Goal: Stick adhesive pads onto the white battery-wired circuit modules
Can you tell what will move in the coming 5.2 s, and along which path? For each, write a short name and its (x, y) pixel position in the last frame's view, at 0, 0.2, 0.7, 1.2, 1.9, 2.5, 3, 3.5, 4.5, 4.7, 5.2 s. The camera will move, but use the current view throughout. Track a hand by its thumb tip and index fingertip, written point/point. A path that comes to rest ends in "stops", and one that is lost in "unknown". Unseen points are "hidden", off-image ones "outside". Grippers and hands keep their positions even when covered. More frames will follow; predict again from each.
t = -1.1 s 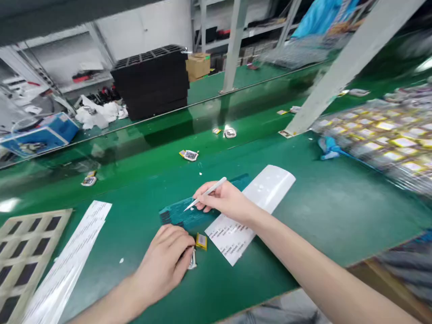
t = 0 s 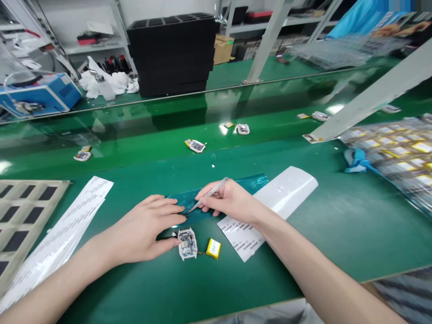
metal tweezers: (209, 193) (211, 194) (211, 196) (210, 196) (220, 221) (218, 223) (218, 225) (224, 211) (281, 198) (285, 198) (277, 198)
white adhesive pad sheet: (270, 209) (270, 209) (270, 209) (270, 209) (270, 209) (270, 209) (270, 209) (270, 209) (263, 227) (270, 228) (275, 229)
left hand: (179, 238)/(187, 224) (179, 244)/(187, 227) (178, 243)/(186, 228) (175, 242)/(187, 225) (190, 255)/(189, 254) (191, 258)/(189, 258) (191, 260)/(188, 260) (192, 258)/(191, 260) (233, 274)/(234, 237) (252, 274)/(242, 230) (251, 279)/(242, 231)
right hand: (194, 203)/(195, 201) (196, 201)/(196, 199) (195, 203)/(197, 201) (197, 202)/(198, 201) (206, 235)/(207, 236) (205, 235)/(204, 238) (207, 236)/(204, 239) (208, 223)/(211, 219) (257, 205)/(255, 206) (267, 201)/(266, 203) (264, 204)/(262, 203)

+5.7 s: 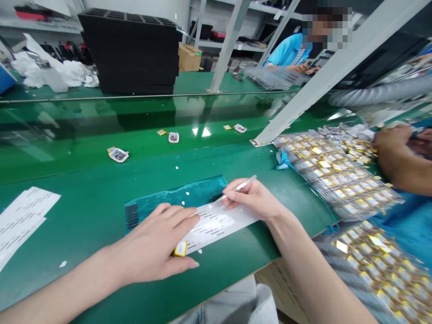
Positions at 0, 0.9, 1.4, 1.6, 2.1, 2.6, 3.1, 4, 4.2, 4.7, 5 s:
metal tweezers: (237, 189) (206, 258) (201, 239) (200, 238) (201, 237) (208, 243) (198, 261) (187, 273) (188, 271) (191, 272) (224, 226)
left hand: (193, 261)/(199, 222) (160, 261)/(156, 247) (152, 253)/(159, 257) (152, 253)/(159, 257) (153, 254)/(163, 254) (154, 256)/(165, 243) (148, 256)/(140, 262) (147, 255)/(143, 265) (147, 254)/(143, 264) (147, 255)/(147, 258) (160, 254)/(164, 233)
right hand: (226, 194)/(225, 193) (185, 253)/(182, 255) (180, 240)/(181, 245) (179, 240)/(180, 247) (180, 241)/(179, 245) (190, 242)/(186, 242) (176, 256)/(163, 258) (172, 267)/(157, 267) (173, 265)/(159, 265) (174, 267)/(162, 273) (207, 221)/(199, 218)

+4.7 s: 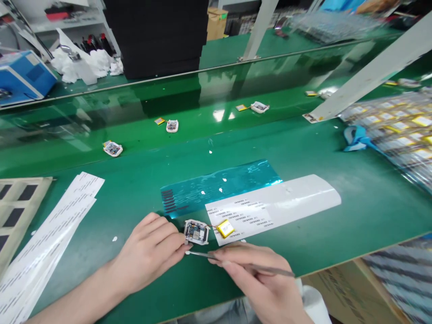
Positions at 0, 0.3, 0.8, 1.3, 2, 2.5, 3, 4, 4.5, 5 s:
metal tweezers: (240, 265) (277, 218) (276, 216) (232, 230) (224, 243) (219, 245) (216, 249) (215, 251) (213, 258) (220, 224)
white circuit module with yellow battery: (196, 232) (198, 232) (185, 229) (192, 234) (197, 236) (200, 235) (200, 235) (201, 236) stops
left hand: (186, 241)/(186, 243) (200, 241)/(200, 220) (171, 231)/(196, 239) (186, 236)/(194, 219) (200, 240)/(198, 233) (203, 240)/(199, 236) stops
right hand: (217, 256)/(208, 262) (251, 211)/(243, 208) (257, 204)/(247, 203) (224, 206)/(212, 212) (211, 220)/(207, 227) (209, 219)/(213, 233) (204, 228)/(206, 227) (206, 228)/(204, 224) (224, 233)/(206, 221) (209, 220)/(204, 230)

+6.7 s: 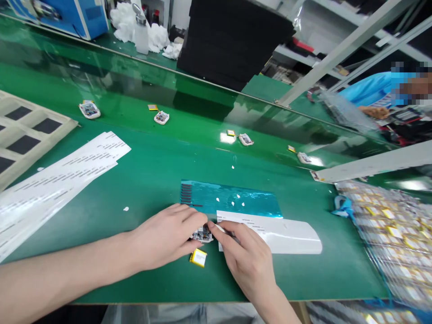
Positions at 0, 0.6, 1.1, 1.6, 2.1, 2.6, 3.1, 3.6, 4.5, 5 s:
metal tweezers: (224, 231) hidden hidden hidden hidden hidden hidden hidden (249, 278) (236, 274)
white circuit module with yellow battery: (203, 233) (205, 236) (209, 238) (208, 235) (209, 235) (207, 236) (219, 238) (207, 237) (194, 228) (194, 235)
left hand: (197, 237)/(200, 232) (202, 240)/(203, 232) (197, 235)/(202, 238) (198, 242)/(202, 232) (200, 242)/(203, 234) (199, 242)/(201, 237) (206, 241)/(214, 242) (208, 237)/(214, 217) (210, 229)/(200, 217) (213, 234)/(205, 228)
right hand: (223, 229)/(207, 224) (224, 240)/(209, 229) (225, 241)/(209, 228) (227, 233)/(215, 225) (226, 232)/(210, 227) (224, 235)/(207, 225) (218, 236)/(208, 226) (213, 230)/(203, 221) (221, 235)/(209, 228) (212, 245)/(200, 241)

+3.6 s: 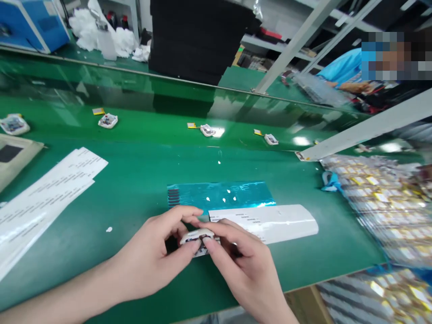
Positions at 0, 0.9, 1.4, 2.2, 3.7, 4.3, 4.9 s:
metal tweezers: hidden (247, 280) (234, 277) (253, 273) hidden (249, 287) (248, 273)
white circuit module with yellow battery: (200, 242) (186, 235) (187, 243) (190, 247) (189, 248) (193, 250) (188, 252)
left hand: (201, 242)/(206, 219) (201, 233)/(193, 221) (206, 238)/(200, 231) (203, 239)/(205, 242) (201, 237)/(209, 241) (195, 240)/(206, 236) (199, 250)/(203, 245)
right hand: (205, 234)/(193, 226) (214, 238)/(199, 234) (206, 250)/(192, 249) (208, 246)/(204, 251) unknown

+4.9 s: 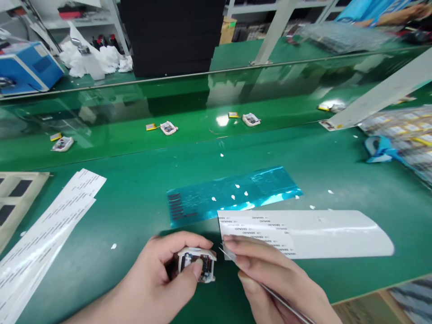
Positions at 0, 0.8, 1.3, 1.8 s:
metal tweezers: (269, 290) (250, 303) (242, 307) (250, 268)
white circuit module with yellow battery: (197, 265) (197, 272) (194, 265) (194, 255)
left hand: (207, 262)/(214, 253) (203, 265)/(213, 266) (203, 260)/(209, 258) (204, 255)/(209, 242)
right hand: (238, 266)/(228, 264) (218, 263)/(210, 254) (216, 270)/(212, 247) (235, 245)/(221, 217)

